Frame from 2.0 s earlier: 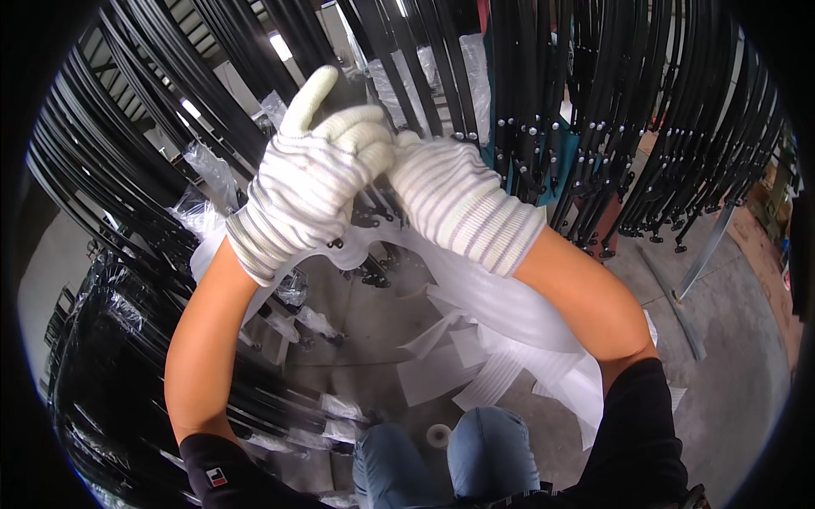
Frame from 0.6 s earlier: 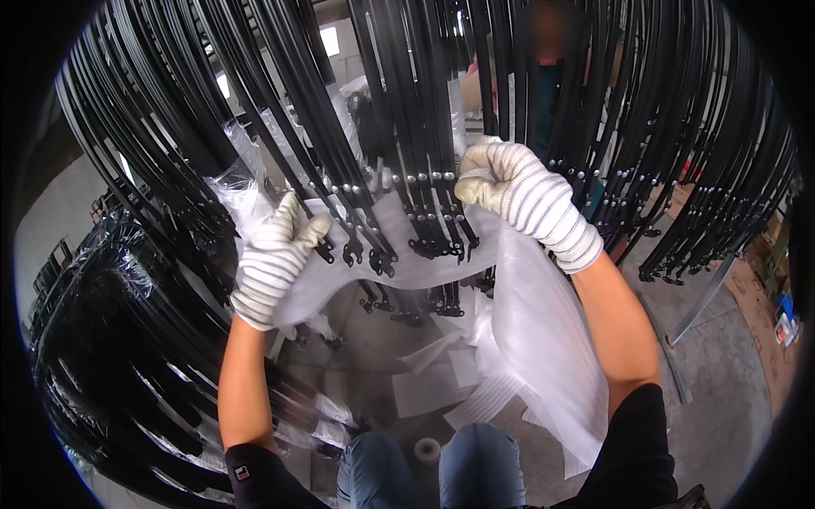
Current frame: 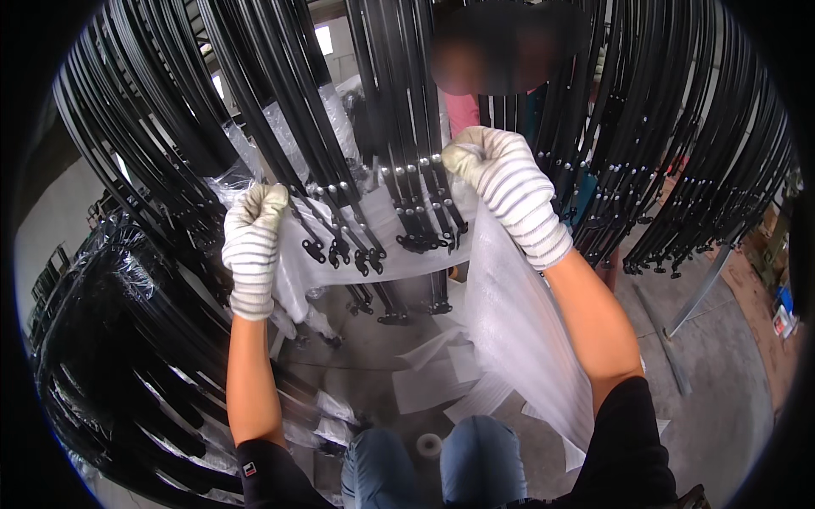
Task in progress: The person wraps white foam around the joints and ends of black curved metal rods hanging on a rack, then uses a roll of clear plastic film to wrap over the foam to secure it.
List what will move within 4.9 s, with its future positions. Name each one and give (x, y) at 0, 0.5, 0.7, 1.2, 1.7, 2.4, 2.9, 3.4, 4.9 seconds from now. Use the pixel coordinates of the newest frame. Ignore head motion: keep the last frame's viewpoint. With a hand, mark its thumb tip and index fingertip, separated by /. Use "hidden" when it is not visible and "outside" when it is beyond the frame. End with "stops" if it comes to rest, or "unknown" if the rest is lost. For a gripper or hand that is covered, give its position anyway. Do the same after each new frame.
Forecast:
white foam sheet: (497, 280) (478, 325) (480, 327) (478, 339) (464, 316) (451, 317) (476, 301) (481, 260) (381, 346)
bundle of black curved metal rods: (363, 115) (370, 115) (381, 113) (346, 62) (367, 49) (368, 102) (388, 108) (397, 117) (365, 86)
left hand: (279, 190)/(282, 193) (344, 184)/(338, 211) (372, 183)/(364, 200) (415, 192)/(410, 191) (388, 189)/(383, 150) outside (354, 198)/(391, 181) (361, 196)/(392, 187) (372, 223)/(364, 203)
right hand: (445, 155)/(442, 153) (420, 175)/(437, 162) (413, 181)/(425, 170) (402, 253)/(435, 188) (399, 213)/(423, 189) (400, 215)/(419, 186) (428, 220)/(448, 174) (475, 209)/(473, 193) (278, 197)/(280, 195)

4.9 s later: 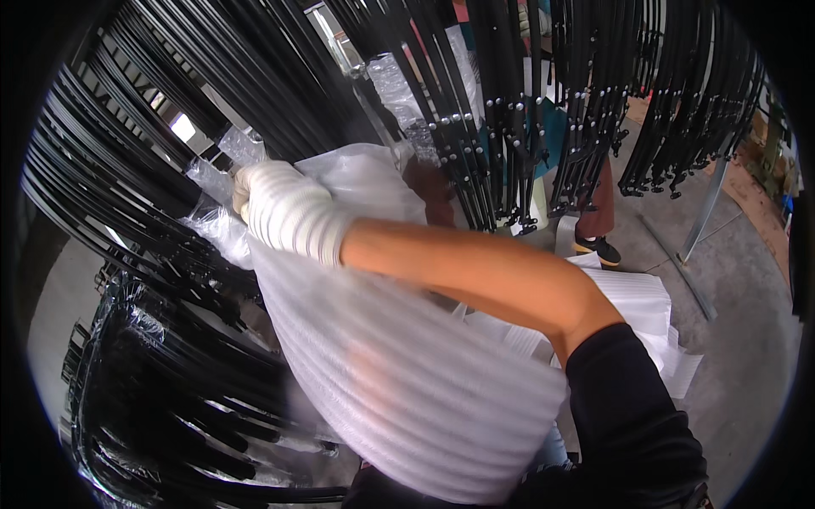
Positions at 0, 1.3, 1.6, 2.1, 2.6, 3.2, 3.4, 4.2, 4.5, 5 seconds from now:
white foam sheet: (376, 331) (366, 211) (370, 218) (409, 195) (403, 203) (400, 192) (384, 194) (390, 211) (403, 195) (394, 199)
bundle of black curved metal rods: (293, 95) (295, 105) (306, 102) (340, 93) (343, 102) (349, 98) (336, 108) (309, 103) (329, 100) (324, 95)
left hand: (335, 219)/(331, 200) (344, 126)/(369, 129) (350, 136)/(377, 134) (430, 259)/(391, 202) (431, 250)/(382, 214) (412, 243)/(372, 212) (411, 209)/(379, 181) (394, 248)/(364, 192) (441, 255)/(432, 231) (440, 256)/(439, 229)
right hand: (247, 219)/(250, 216) (396, 175)/(379, 149) (472, 217)/(441, 181) (511, 342)/(520, 305) (377, 345)/(371, 324) (321, 304)/(338, 280) (422, 212)/(405, 188) (500, 259)/(480, 227) (511, 279)/(509, 261) (529, 261)/(513, 242)

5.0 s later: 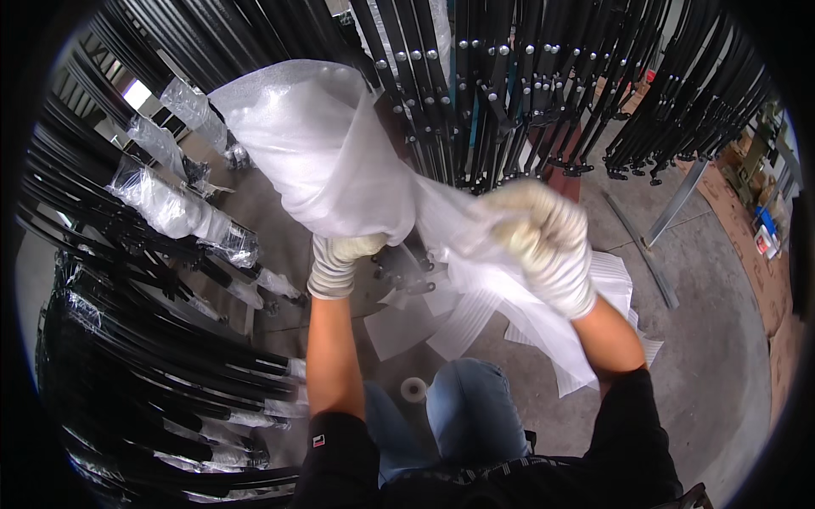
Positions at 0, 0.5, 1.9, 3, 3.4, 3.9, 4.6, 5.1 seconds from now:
white foam sheet: (331, 153) (335, 143) (386, 144) (382, 122) (384, 132) (389, 135) (392, 132) (368, 122)
bundle of black curved metal rods: (261, 32) hidden (376, 239) outside outside outside outside outside
left hand: (386, 222)/(386, 190) (365, 267)/(371, 221) (396, 237)/(368, 200) (409, 248)/(394, 218) (390, 248)/(383, 222) (375, 247)/(384, 226) (408, 246)/(392, 214) (347, 195)/(360, 163)
right hand: (499, 242)/(477, 214) (359, 257)/(354, 240) (406, 246)/(414, 197) (421, 238)/(418, 232) (404, 234)/(404, 225) (406, 238)/(409, 221) (443, 284)/(425, 238) (408, 213)/(427, 172)

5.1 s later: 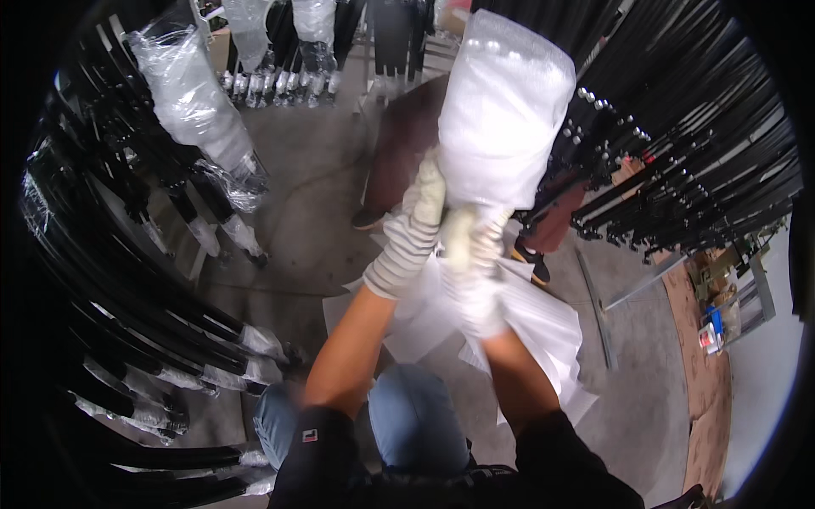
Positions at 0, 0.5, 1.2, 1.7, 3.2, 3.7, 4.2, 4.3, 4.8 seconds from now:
white foam sheet: (499, 121) (477, 124) (467, 114) stops
bundle of black curved metal rods: (548, 15) (528, 28) outside stops
roll of clear plastic film: (362, 386) (362, 386) (362, 386) (351, 337) (519, 321) (513, 339) (443, 364) (427, 375) (668, 230)
left hand: (422, 176)/(435, 148) (380, 179)/(412, 162) (370, 221)/(382, 197) (332, 369)/(310, 328) (479, 317)/(493, 283) (487, 348)/(486, 338) (391, 209)/(390, 205) (381, 183)/(375, 179) (423, 102)/(413, 84)
right hand: (475, 220)/(497, 186) (543, 244)/(518, 191) (380, 392)/(371, 384) (372, 353)/(364, 326) (558, 309)/(540, 277) (524, 291)/(488, 271) (455, 362)/(478, 301) (434, 398)/(471, 311) (644, 290)/(653, 157)

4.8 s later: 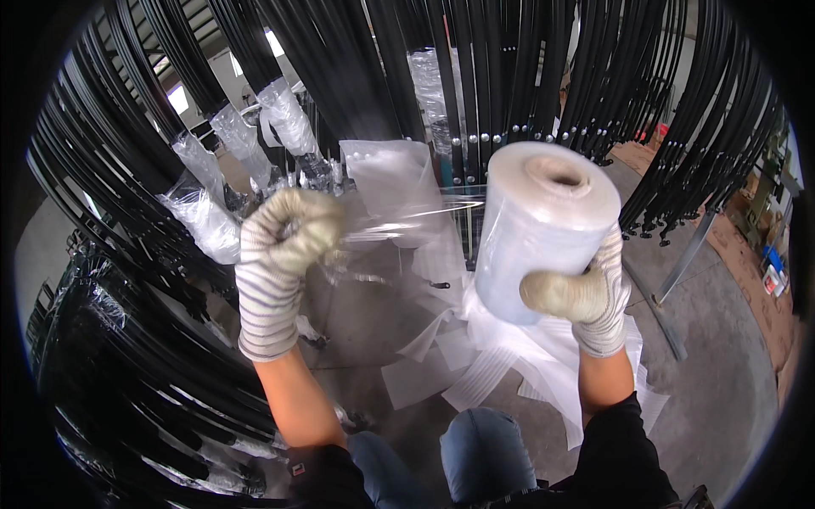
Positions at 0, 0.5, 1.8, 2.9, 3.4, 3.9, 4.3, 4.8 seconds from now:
white foam sheet: (397, 191) (397, 191) (397, 191) (419, 259) (434, 279) (418, 244) (334, 234) (398, 306)
bundle of black curved metal rods: (363, 83) (363, 83) (363, 83) (379, 49) (389, 37) (393, 56) (298, 92) (329, 78)
roll of clear plastic film: (541, 232) (513, 158) hidden (337, 273) (261, 301) (141, 348) (476, 177) (517, 190)
left hand: (334, 218)/(328, 207) (338, 141)/(347, 126) (329, 147)/(313, 102) (305, 169)/(305, 157) (400, 269)/(427, 232) (128, 282)/(206, 201) (502, 141)/(448, 104) (540, 141)/(485, 119)
right hand: (522, 298)/(545, 160) (461, 202)/(548, 107) (363, 170)/(340, 128) (410, 219)/(388, 151) (447, 210)/(423, 150) (391, 187)/(398, 135) (401, 223)/(384, 176) (573, 244)/(602, 151)

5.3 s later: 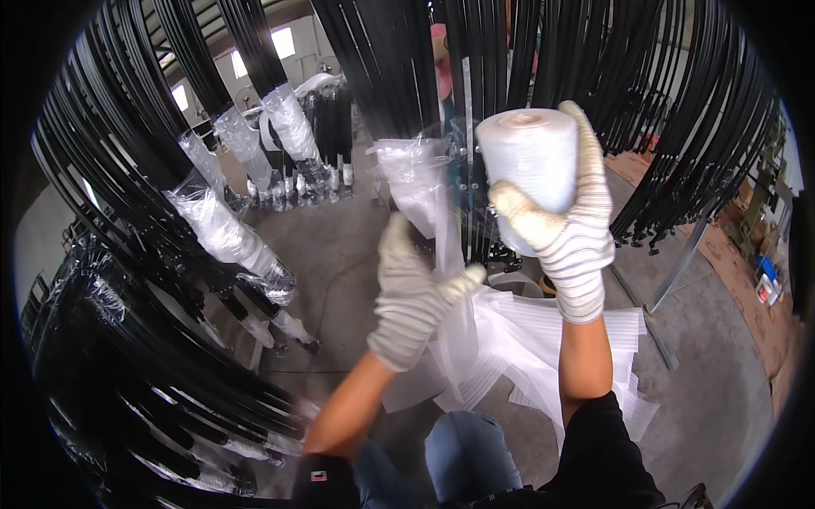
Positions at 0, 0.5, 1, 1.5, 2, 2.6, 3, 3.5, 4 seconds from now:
white foam sheet: (420, 197) (428, 220) (313, 256) (310, 241) (345, 239) (355, 271) (364, 270) (358, 220) (431, 241)
bundle of black curved metal rods: (392, 83) (406, 95) (260, 95) (263, 77) (306, 84) (368, 77) (376, 86) (381, 113) (473, 71)
roll of clear plastic film: (528, 176) (622, 222) (568, 196) hidden hidden (303, 211) (309, 217) (338, 196) (391, 236)
left hand: (471, 259)/(415, 211) (390, 229)/(406, 202) (294, 261)/(320, 236) (296, 235)/(324, 221) (289, 246)/(292, 234) (339, 206)/(300, 183) (351, 219)/(307, 193) (385, 212)/(312, 179) (383, 217)/(403, 225)
right hand: (496, 197)/(565, 109) (590, 236)/(658, 177) (529, 212)/(614, 108) (320, 207)/(348, 165) (336, 250)/(324, 217) (329, 224)/(398, 105) (329, 214)/(400, 113) (341, 255)/(404, 140) (408, 249)/(426, 231)

